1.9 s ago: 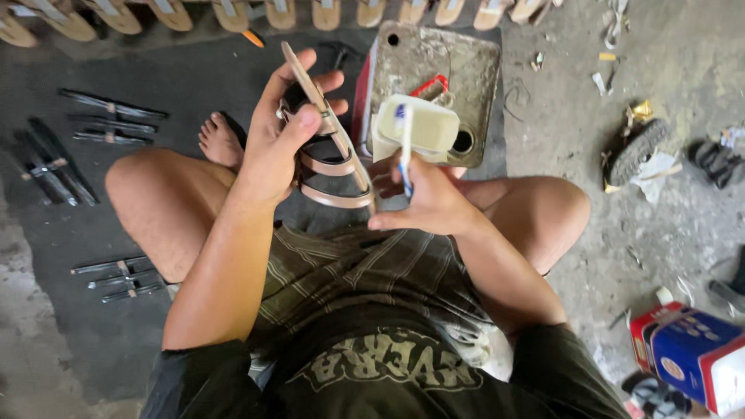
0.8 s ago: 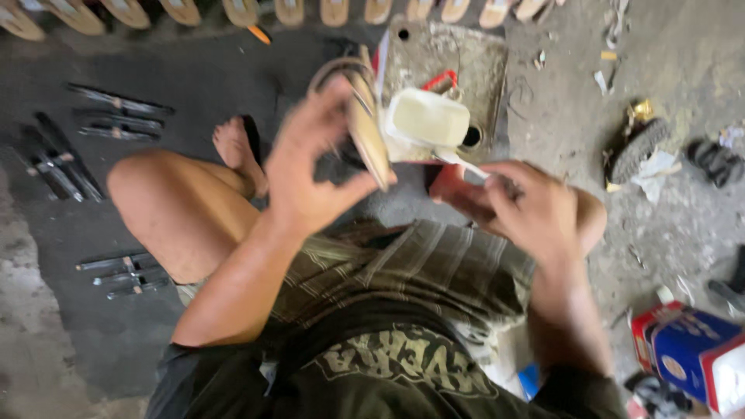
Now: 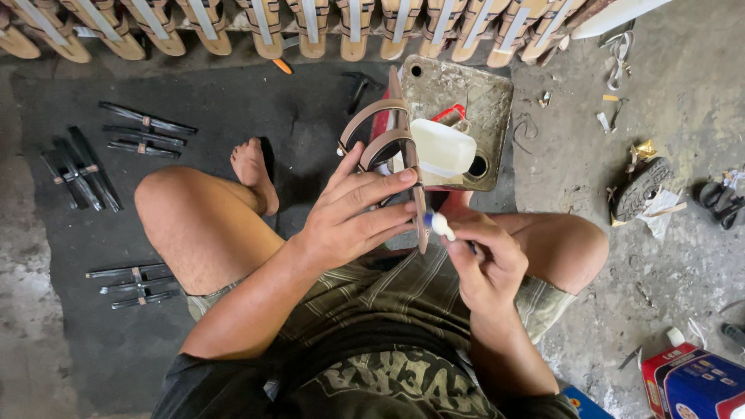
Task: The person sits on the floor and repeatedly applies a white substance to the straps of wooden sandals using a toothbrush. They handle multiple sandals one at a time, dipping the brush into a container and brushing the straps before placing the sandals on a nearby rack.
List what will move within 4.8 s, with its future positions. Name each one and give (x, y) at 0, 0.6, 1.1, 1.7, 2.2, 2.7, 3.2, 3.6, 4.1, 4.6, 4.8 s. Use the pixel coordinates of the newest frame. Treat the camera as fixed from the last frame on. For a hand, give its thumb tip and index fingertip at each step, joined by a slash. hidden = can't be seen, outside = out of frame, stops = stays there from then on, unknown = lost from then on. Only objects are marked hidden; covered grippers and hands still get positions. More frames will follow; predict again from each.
white and blue toothbrush: (452, 236) (457, 225) (462, 216) (464, 230) (461, 232) (457, 232) (462, 228) (457, 242) (466, 192) (490, 167) (470, 150)
tan sandal with pink-brown straps: (404, 157) (419, 185) (425, 219) (421, 208) (407, 239) (408, 246) (404, 245) (401, 240) (404, 261) (381, 202) (383, 211)
left hand: (414, 226)/(412, 208) (416, 249)/(417, 202) (418, 270)/(422, 191) (415, 265)/(417, 172) (408, 235)/(416, 166) (405, 208)/(416, 152) (401, 199)/(413, 149) (399, 197)/(409, 146) (391, 197)/(420, 165) (339, 135)/(400, 150) (346, 160)/(397, 150)
right hand: (455, 235)/(458, 227) (460, 233)/(462, 222) (464, 226)/(467, 217) (462, 232)/(469, 223) (460, 233)/(468, 225) (460, 233)/(467, 225) (469, 233)/(471, 223) (462, 240)/(464, 232) (471, 209)/(471, 198) (493, 180)/(495, 167) (474, 157)/(471, 148)

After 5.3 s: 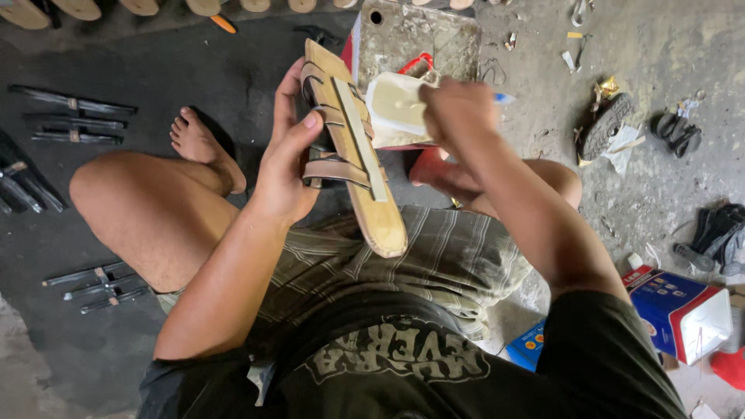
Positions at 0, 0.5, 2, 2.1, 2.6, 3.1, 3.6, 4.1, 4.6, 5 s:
white and blue toothbrush: (448, 101) (439, 177) (437, 178) (436, 180) (435, 207) (438, 215) (447, 217) (445, 229) (489, 203) (449, 112)
tan sandal with pink-brown straps: (352, 145) (386, 177) (384, 167) (382, 167) (375, 160) (367, 151) (371, 147) (361, 149) (404, 142) (351, 102)
left hand: (315, 121)/(311, 65) (376, 169)/(359, 96) (384, 182)/(353, 104) (382, 182)/(349, 104) (373, 181)/(333, 103) (363, 164)/(318, 90) (367, 161)/(322, 89) (350, 155)/(309, 88) (383, 181)/(349, 95) (356, 145)/(315, 80)
right hand: (431, 112)/(423, 100) (446, 174)/(444, 162) (444, 177)/(446, 170) (442, 178)/(444, 171) (436, 204)/(440, 194) (439, 212)/(444, 201) (454, 209)/(454, 200) (446, 225)/(453, 212) (448, 175)/(468, 167) (445, 117)/(457, 100)

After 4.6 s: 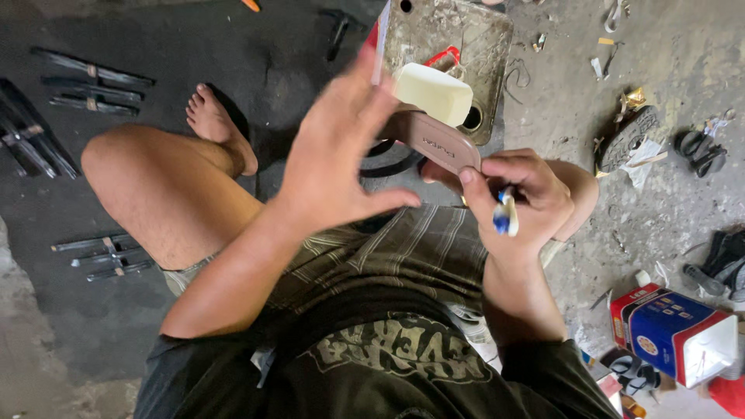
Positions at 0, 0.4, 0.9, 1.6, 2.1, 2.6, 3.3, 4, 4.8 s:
white and blue toothbrush: (508, 207) (474, 109) (480, 105) (456, 174) (448, 193) (455, 194) (458, 191) (483, 151) (462, 178)
tan sandal with pink-brown straps: (425, 137) (375, 91) (361, 89) (408, 109) (405, 116) (418, 140) (428, 164) (420, 203) (409, 210)
left hand: (400, 175)/(375, 83) (375, 136)/(340, 64) (363, 125)/(331, 79) (397, 162)/(406, 178) (395, 166)/(402, 169) (403, 175)/(414, 162) (412, 198)/(423, 150) (410, 213)/(430, 144) (410, 192)/(421, 116)
right hand: (467, 174)/(489, 168) (470, 114)/(483, 98) (471, 107)/(468, 105) (457, 180)/(459, 169) (450, 198)/(453, 187) (456, 202)/(461, 190) (458, 195)/(466, 183) (479, 160)/(488, 149) (466, 180)/(474, 172)

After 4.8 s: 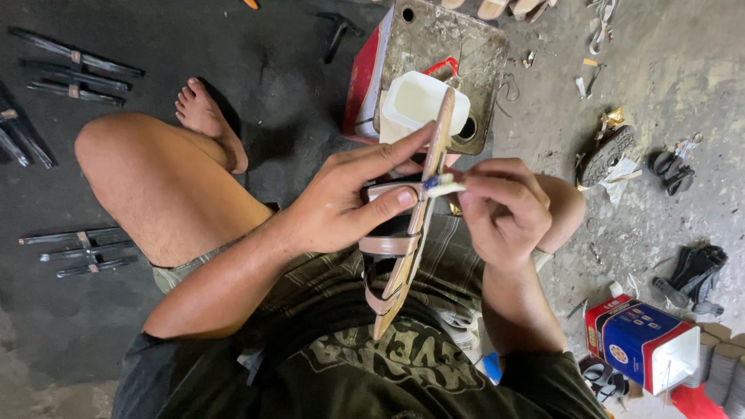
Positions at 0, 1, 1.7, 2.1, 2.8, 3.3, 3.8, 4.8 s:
white and blue toothbrush: (461, 186) (450, 214) (457, 197) (458, 188) (476, 107) (488, 193) (459, 215) (462, 235)
tan sandal with pink-brown straps: (411, 215) (408, 179) (411, 176) (413, 191) (414, 188) (409, 168) (409, 160) (408, 157)
left hand: (413, 198)/(426, 123) (401, 179)/(397, 106) (403, 186)/(399, 115) (404, 185)/(403, 115) (371, 158)/(404, 112) (404, 205)/(375, 82) (411, 207)/(376, 80) (410, 203)/(370, 77)
right hand: (464, 188)/(473, 181) (455, 208)/(461, 201) (461, 194)/(464, 187) (461, 180)/(467, 171) (450, 111)/(450, 113) (492, 187)/(490, 178) (462, 211)/(466, 202) (464, 229)/(469, 220)

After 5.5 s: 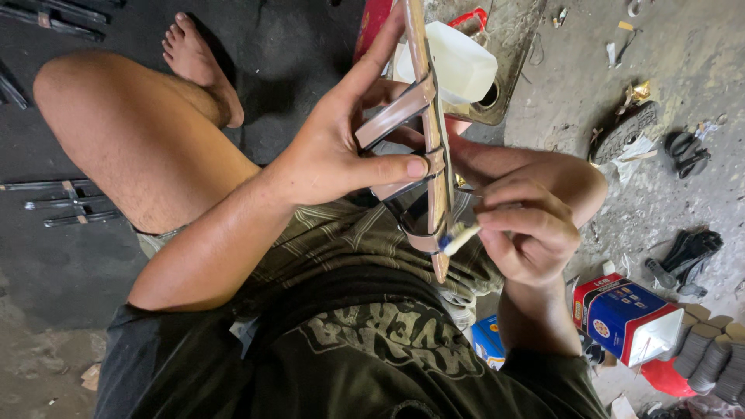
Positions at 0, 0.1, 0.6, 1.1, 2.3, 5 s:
white and blue toothbrush: (475, 230) (478, 232) (483, 149) (535, 137) (600, 30) (575, 46)
tan sandal with pink-brown straps: (428, 134) (426, 133) (421, 125) (373, 74) (489, 74) hidden
left hand: (424, 170)/(391, 15) (421, 168)/(391, 13) (404, 159)/(382, 30) (396, 153)/(331, 23) (422, 124)/outside unknown
right hand: (478, 223)/(486, 214) (481, 224)/(488, 217) (489, 156)/(481, 150) (524, 146)/(517, 137) (536, 50)/(561, 51) (546, 42)/(548, 51)

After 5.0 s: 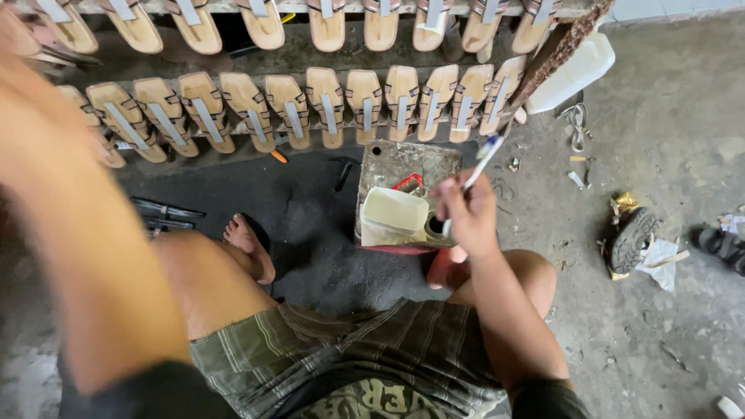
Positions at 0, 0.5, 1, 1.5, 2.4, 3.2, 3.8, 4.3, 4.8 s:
white and blue toothbrush: (470, 180) (390, 239) (417, 217) (410, 238) (432, 218) (416, 261) (397, 277) (398, 276) (402, 267)
tan sandal with pink-brown straps: hidden (338, 161) (307, 172) (303, 217) (298, 199) (345, 221) (355, 229) (359, 239) (364, 258)
left hand: outside (328, 219)/(334, 215) (246, 207)/(268, 202) (253, 232)/(262, 173) (323, 234)/(267, 186) (356, 274)/(336, 249) (366, 289)/(346, 260) (368, 291)/(349, 258) (368, 306)/(350, 257)
right hand: (448, 182)/(456, 187) (361, 247)/(380, 239) (385, 231)/(407, 224) (390, 251)/(405, 243) (426, 220)/(420, 214) (420, 266)/(417, 251) (402, 276)/(398, 269) (402, 281)/(398, 271) (408, 270)/(406, 262)

